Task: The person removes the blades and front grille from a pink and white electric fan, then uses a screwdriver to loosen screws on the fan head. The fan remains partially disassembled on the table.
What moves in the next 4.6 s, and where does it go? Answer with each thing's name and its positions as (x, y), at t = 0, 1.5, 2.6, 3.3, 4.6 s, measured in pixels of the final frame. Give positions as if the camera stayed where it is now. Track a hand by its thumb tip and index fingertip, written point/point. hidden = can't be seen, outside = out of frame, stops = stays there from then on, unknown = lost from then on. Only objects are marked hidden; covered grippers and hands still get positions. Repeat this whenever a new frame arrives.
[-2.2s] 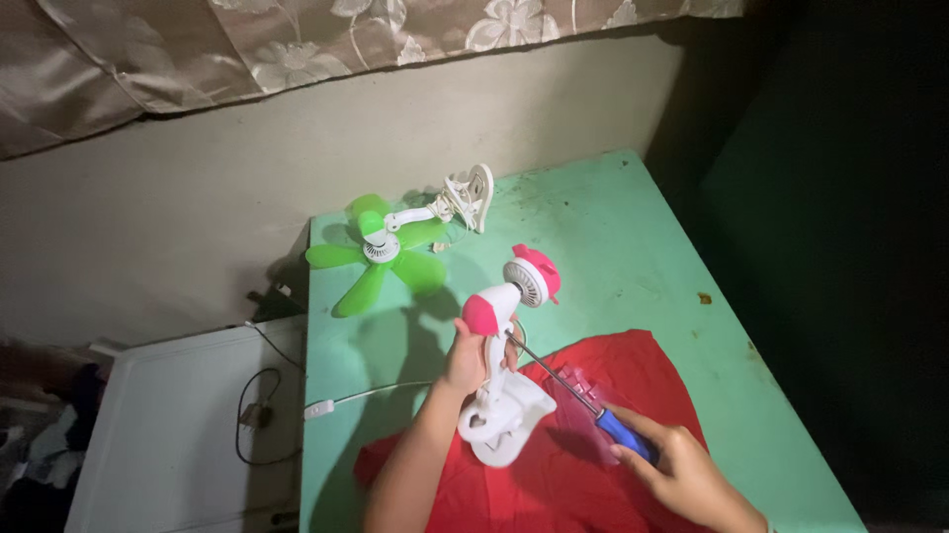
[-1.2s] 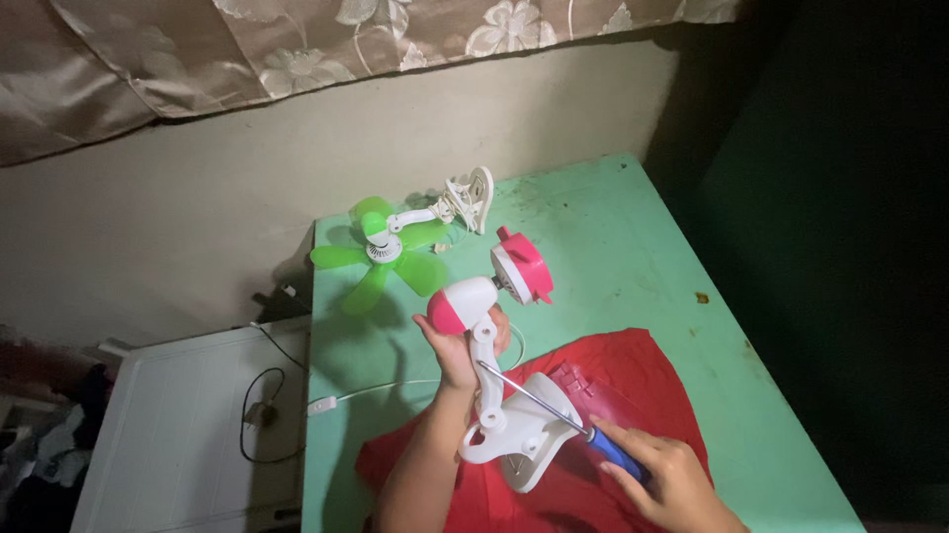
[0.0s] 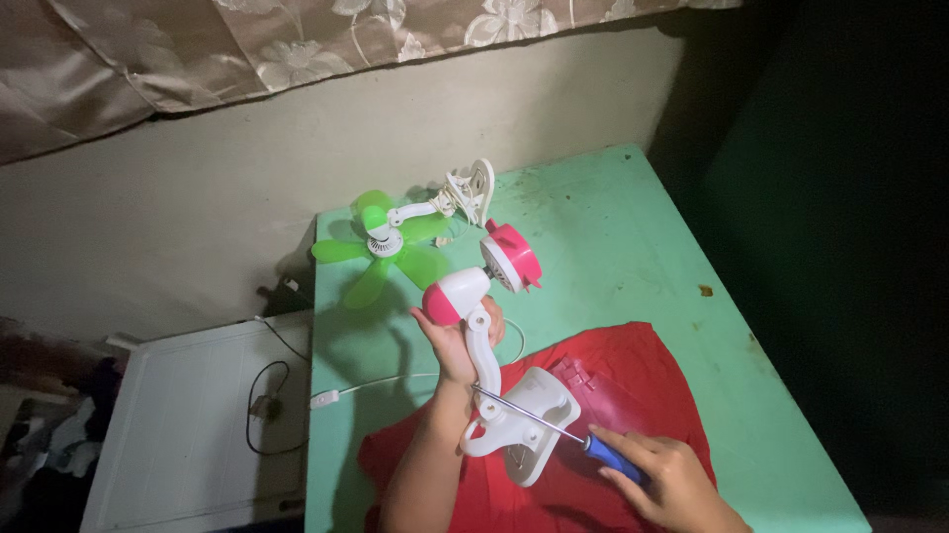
pink and white clip fan: (467, 302) (478, 322) (468, 365) (474, 369) (480, 370)
blue-handled screwdriver: (589, 444) (627, 402) (630, 396) stops
left hand: (407, 310)/(484, 316) (426, 338)/(483, 304) (437, 358)/(484, 333) (447, 363)/(492, 336) (453, 366)/(496, 339)
right hand: (604, 475)/(590, 428) (661, 446)/(676, 417) (678, 432)/(735, 404) (671, 430)/(729, 406) (674, 419)/(737, 397)

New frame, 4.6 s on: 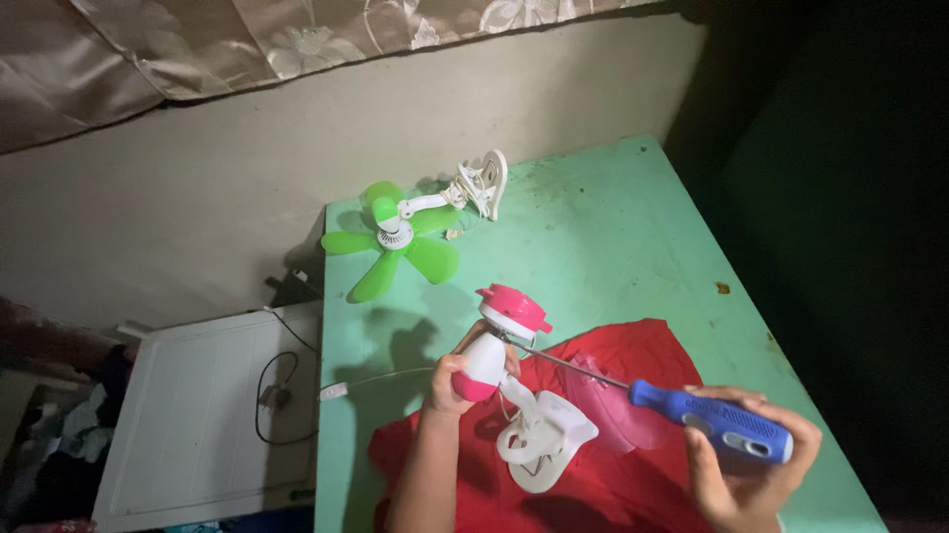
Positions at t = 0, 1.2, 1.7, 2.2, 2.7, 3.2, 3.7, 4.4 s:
pink and white clip fan: (486, 364) (490, 361) (488, 362) (492, 367) (544, 395) (491, 351) stops
blue-handled screwdriver: (642, 394) (644, 399) (645, 398) (655, 416) (608, 403) (673, 410) (659, 403) (647, 415)
left hand: (459, 360)/(503, 333) (462, 357)/(504, 325) (459, 360)/(504, 324) (468, 366)/(511, 324) (522, 395)/(557, 351) (483, 344)/(502, 318) (488, 361)/(495, 326) (493, 370)/(501, 332)
right hand: (688, 420)/(755, 400) (681, 447)/(741, 424) (711, 451)/(737, 426) (740, 455)/(735, 434) (677, 487)/(650, 434) (744, 465)/(755, 435) (729, 447)/(744, 420) (713, 466)/(734, 441)

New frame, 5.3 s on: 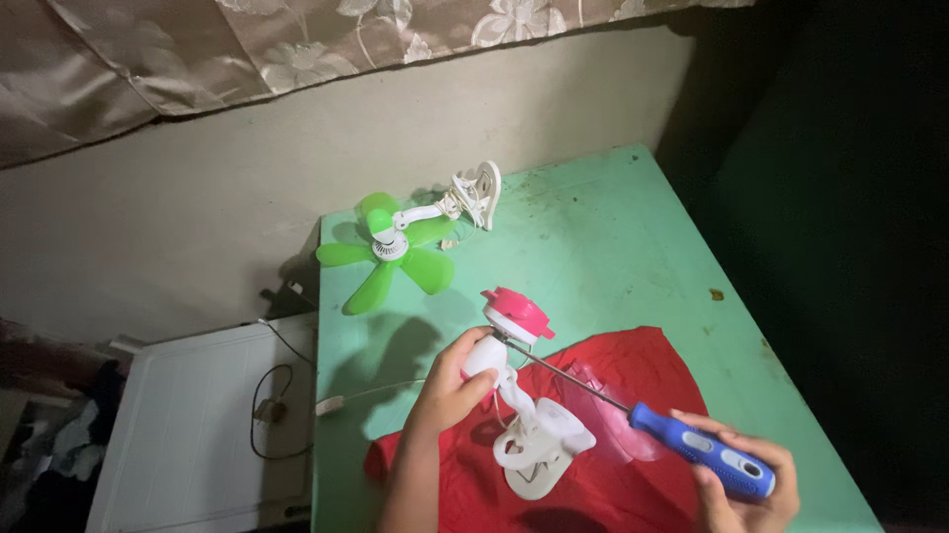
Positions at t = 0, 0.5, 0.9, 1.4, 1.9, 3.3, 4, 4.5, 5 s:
blue-handled screwdriver: (639, 416) (630, 392) (638, 385) (642, 390) (640, 384) (663, 401) (663, 402) (655, 397) (669, 397)
left hand: (491, 371)/(497, 336) (491, 367)/(488, 327) (496, 372)/(492, 329) (496, 371)/(491, 327) (496, 371)/(491, 330) (514, 372)/(492, 317) (517, 371)/(497, 317) stops
right hand: (694, 450)/(724, 434) (682, 438)/(710, 411) (697, 439)/(706, 400) (724, 436)/(718, 405) (722, 457)/(693, 403) (697, 445)/(672, 421) (720, 424)/(712, 430) (719, 444)/(674, 406) (709, 428)/(688, 413)

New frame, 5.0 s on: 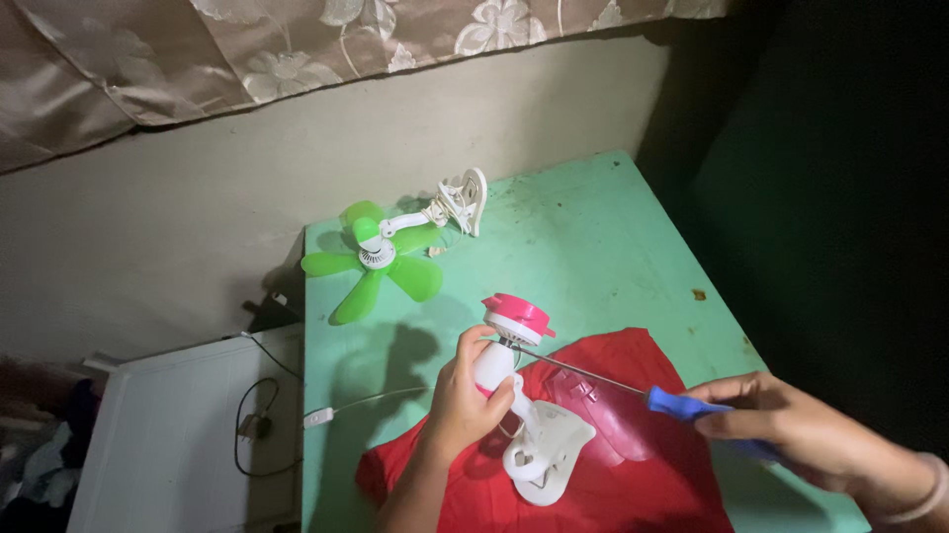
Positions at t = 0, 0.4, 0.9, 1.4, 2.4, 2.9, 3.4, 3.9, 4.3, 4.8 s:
right hand: (695, 429)/(674, 415) (703, 437)/(662, 393) (705, 439)/(702, 410) (696, 440)/(673, 388) (713, 452)/(690, 410) (690, 438)/(685, 387) (699, 442)/(697, 384) (713, 429)/(680, 387) (714, 447)/(692, 397) (724, 432)/(694, 393)

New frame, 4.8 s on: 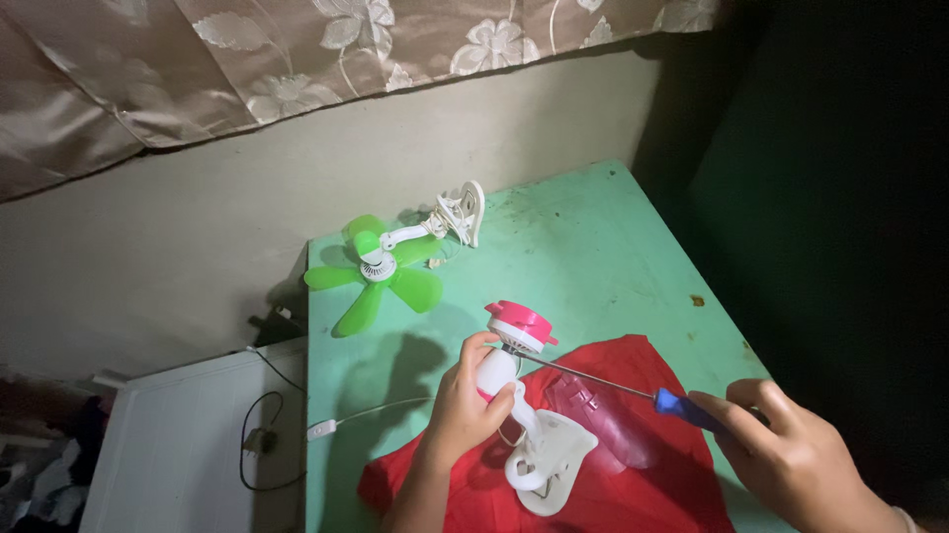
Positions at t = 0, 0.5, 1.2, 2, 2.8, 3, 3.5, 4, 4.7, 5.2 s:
pink and white clip fan: (497, 372) (489, 370) (493, 368) (497, 369) (476, 365) (469, 370) (514, 436) (519, 429) (502, 383) (503, 385)
blue-handled screwdriver: (663, 400) (680, 422) (728, 428) (722, 409) (711, 489) (654, 497) (651, 485) stops
left hand: (511, 386)/(493, 335) (500, 379)/(483, 331) (504, 378)/(489, 331) (508, 380)/(493, 332) (483, 379)/(472, 325) (473, 388)/(463, 330) (512, 455)/(521, 400) (517, 457)/(530, 440) (499, 391)/(481, 347) (515, 379)/(498, 366)
right hand: (724, 437)/(694, 399) (709, 465)/(704, 425) (763, 464)/(749, 429) (756, 418)/(753, 424) (763, 480)/(750, 480) (690, 498)/(673, 485) (566, 454)/(550, 357) (572, 485)/(585, 431) (549, 441)/(579, 382) (541, 409)/(552, 354)

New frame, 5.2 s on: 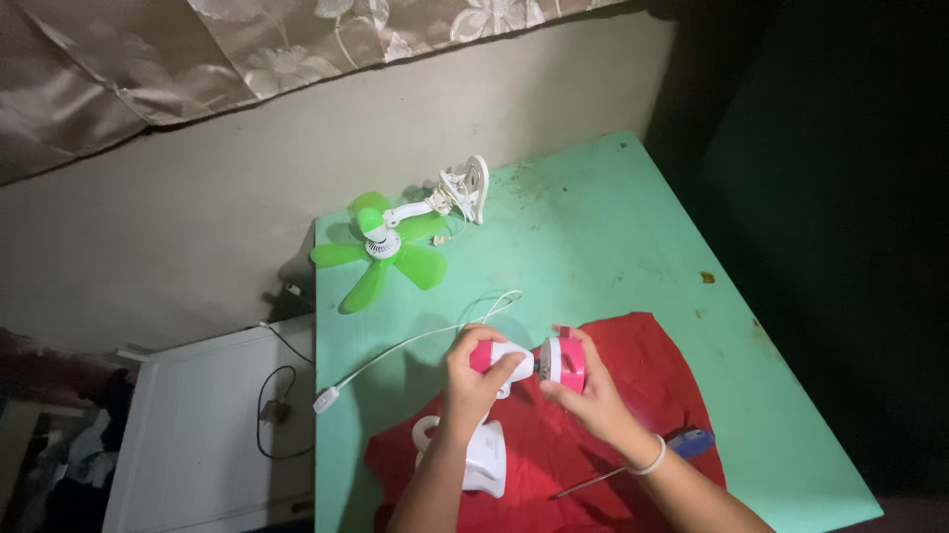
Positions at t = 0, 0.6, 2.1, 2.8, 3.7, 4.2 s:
pink and white clip fan: (506, 361) (512, 377) (508, 362) (508, 356) (477, 331) (494, 351)
left hand: (517, 356)/(500, 342) (521, 374)/(505, 359) (505, 345)/(505, 339) (548, 361)/(472, 319) (477, 308)/(466, 291) (458, 309)/(486, 303)
right hand: (544, 385)/(556, 331) (573, 361)/(552, 390) (541, 415)/(565, 353) (570, 374)/(568, 353) (522, 413)/(552, 351) (573, 374)/(530, 332)

